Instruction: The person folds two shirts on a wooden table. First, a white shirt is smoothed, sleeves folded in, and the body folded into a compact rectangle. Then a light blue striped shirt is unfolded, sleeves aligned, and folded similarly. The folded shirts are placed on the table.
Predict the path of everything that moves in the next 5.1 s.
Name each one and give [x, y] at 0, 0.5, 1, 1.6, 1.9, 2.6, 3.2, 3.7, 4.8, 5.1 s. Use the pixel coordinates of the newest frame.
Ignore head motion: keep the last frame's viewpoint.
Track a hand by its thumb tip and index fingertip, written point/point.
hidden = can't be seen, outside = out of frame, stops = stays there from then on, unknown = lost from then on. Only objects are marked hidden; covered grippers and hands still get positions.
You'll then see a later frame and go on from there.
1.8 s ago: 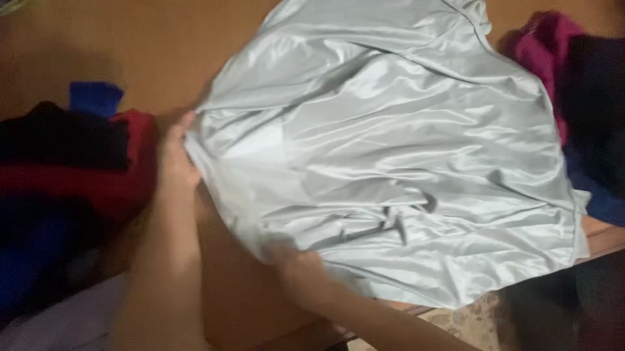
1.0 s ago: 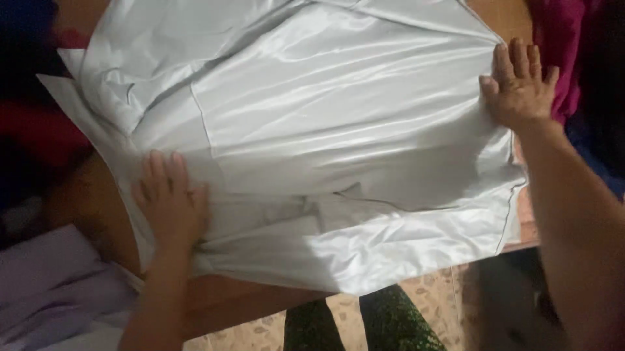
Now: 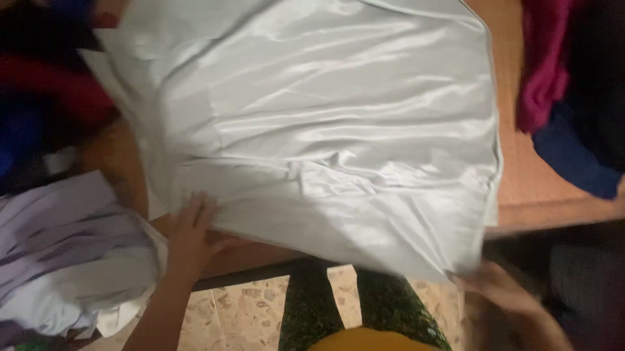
white satin-lined collared shirt: [317, 117] [296, 79] [281, 77] [299, 84] [287, 74] [287, 76] [280, 85] [287, 89] [304, 102] [293, 111]
left hand: [235, 242]/[213, 200] [200, 194]/[192, 186] [185, 174]/[185, 173] [165, 193]/[163, 188] [141, 151]/[146, 152] [183, 156]/[173, 140] [157, 153]/[149, 169] [160, 151]/[148, 154] [210, 202]/[178, 172] [226, 213]/[203, 190]
right hand: [461, 279]/[456, 271] [487, 64]/[472, 68] [457, 140]/[460, 133] [495, 74]/[505, 80] [516, 43]/[500, 71] [399, 204]/[386, 189] [457, 226]/[451, 237] [501, 183]/[506, 185] [488, 83]/[495, 53] [487, 173]/[486, 165]

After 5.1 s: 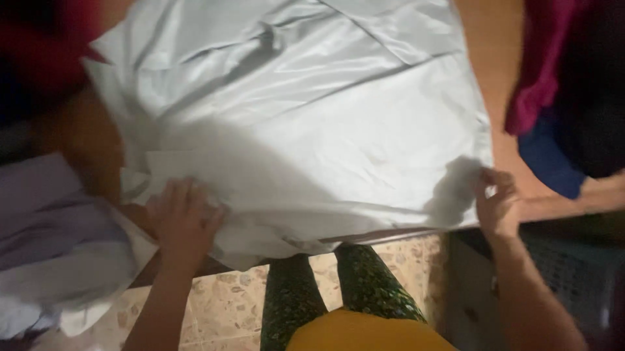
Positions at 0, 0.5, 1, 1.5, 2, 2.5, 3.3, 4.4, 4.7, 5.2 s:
white satin-lined collared shirt: [298, 102] [293, 106] [298, 110] [289, 108] [303, 117] [318, 124] [310, 90] [331, 119] [327, 121] [322, 133]
left hand: [224, 209]/[199, 183] [289, 253]/[289, 240] [305, 252]/[302, 252] [319, 243]/[312, 231] [311, 260]/[310, 258] [297, 238]/[286, 236] [177, 28]/outside [312, 138]/[314, 129] [171, 76]/[160, 35] [161, 81]/[156, 63]
right hand: [480, 175]/[479, 168] [485, 202]/[488, 192] [475, 184]/[485, 178] [475, 179]/[482, 179] [493, 213]/[498, 208] [462, 174]/[477, 163] [355, 95]/[368, 59] [386, 90]/[394, 78] [400, 72]/[411, 50] [380, 70]/[381, 64]

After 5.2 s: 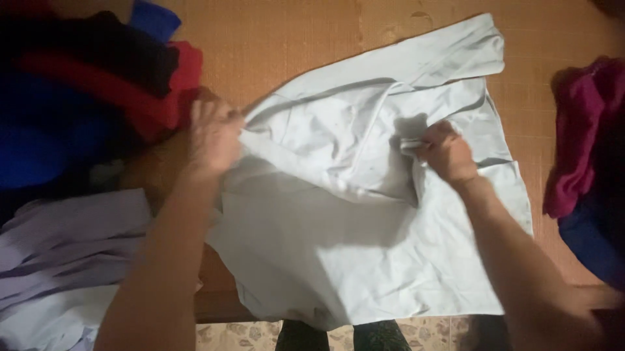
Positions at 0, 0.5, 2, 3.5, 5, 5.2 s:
white satin-lined collared shirt: [366, 195] [391, 200] [357, 181] [364, 181] [369, 190] [375, 191]
left hand: [235, 138]/[235, 123] [242, 190]/[242, 195] [350, 199]/[358, 171] [285, 130]/[278, 97] [279, 182]/[272, 160] [325, 190]/[322, 160]
right hand: [422, 144]/[424, 139] [553, 154]/[561, 142] outside [355, 141]/[357, 103] [497, 186]/[510, 173] [381, 179]/[388, 145]

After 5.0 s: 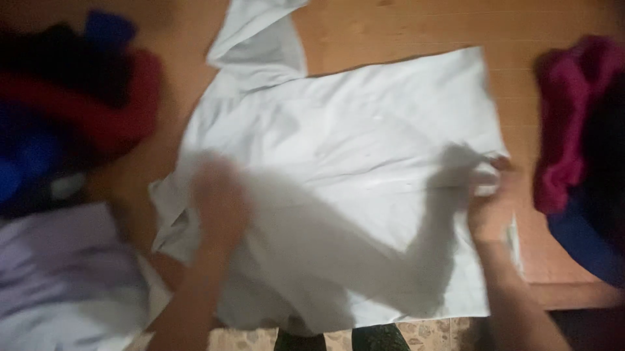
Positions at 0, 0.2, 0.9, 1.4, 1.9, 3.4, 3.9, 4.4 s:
white satin-lined collared shirt: [337, 190] [343, 191] [305, 171] [332, 172] [331, 186] [323, 195] [335, 195] [334, 199]
left hand: [242, 186]/[234, 163] [290, 193]/[284, 162] [242, 125]/[227, 97] [248, 125]/[231, 97] [245, 125]/[231, 99] [204, 112]/[213, 111] [220, 106]/[221, 106] [226, 163]/[213, 148]
right hand: [474, 180]/[487, 165] [351, 178]/[356, 142] [314, 16]/outside outside [468, 122]/[466, 119] [302, 95]/[296, 74] [322, 286]/[311, 256] [326, 253]/[321, 252]

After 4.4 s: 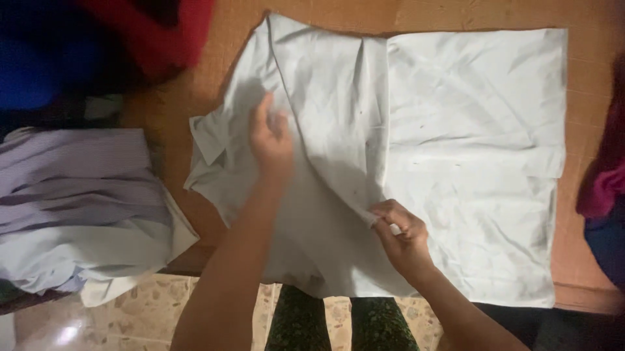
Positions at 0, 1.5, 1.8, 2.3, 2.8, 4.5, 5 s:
white satin-lined collared shirt: [391, 166] [389, 154] [398, 171] [390, 157] [387, 177] [394, 190] [397, 171]
left hand: [281, 110]/[270, 91] [379, 175]/[375, 138] [292, 223]/[279, 202] [307, 282]/[295, 276] [286, 300]/[281, 283] [266, 266]/[281, 265] [261, 251]/[257, 246]
right hand: [369, 220]/[364, 218] [391, 182]/[392, 149] [461, 208]/[472, 183] [378, 308]/[387, 285] [339, 279]/[342, 274] [311, 287]/[311, 265] [352, 216]/[340, 214]

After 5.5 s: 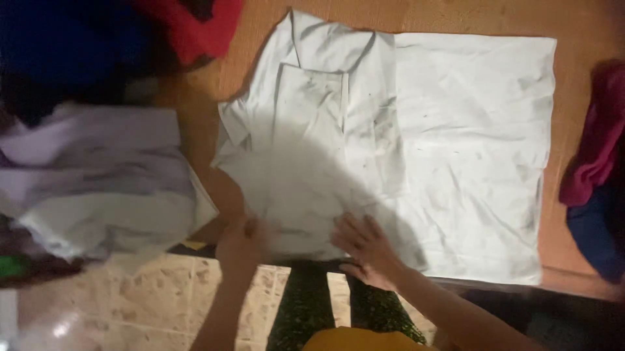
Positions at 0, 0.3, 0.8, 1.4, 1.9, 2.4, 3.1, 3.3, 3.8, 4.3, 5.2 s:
white satin-lined collared shirt: [391, 156] [387, 146] [385, 176] [390, 163] [390, 138] [383, 139] [387, 131] [386, 132] [383, 134] [385, 147] [403, 99]
left hand: [263, 223]/[255, 224] [316, 176]/[316, 145] [305, 163]/[303, 135] [318, 100]/[322, 80] [287, 2]/[289, 3] [298, 42]/[304, 40] [277, 33]/[286, 9] [340, 76]/[345, 42] [343, 82]/[339, 50] [304, 259]/[313, 221] [263, 64]/[264, 78]
right hand: [336, 262]/[328, 231] [322, 181]/[320, 147] [444, 179]/[467, 151] [438, 187]/[442, 177] [370, 188]/[363, 180] [372, 178]/[367, 174] [343, 204]/[345, 187] [337, 174]/[342, 136] [459, 188]/[489, 165] [439, 281]/[453, 252] [534, 79]/[524, 75]

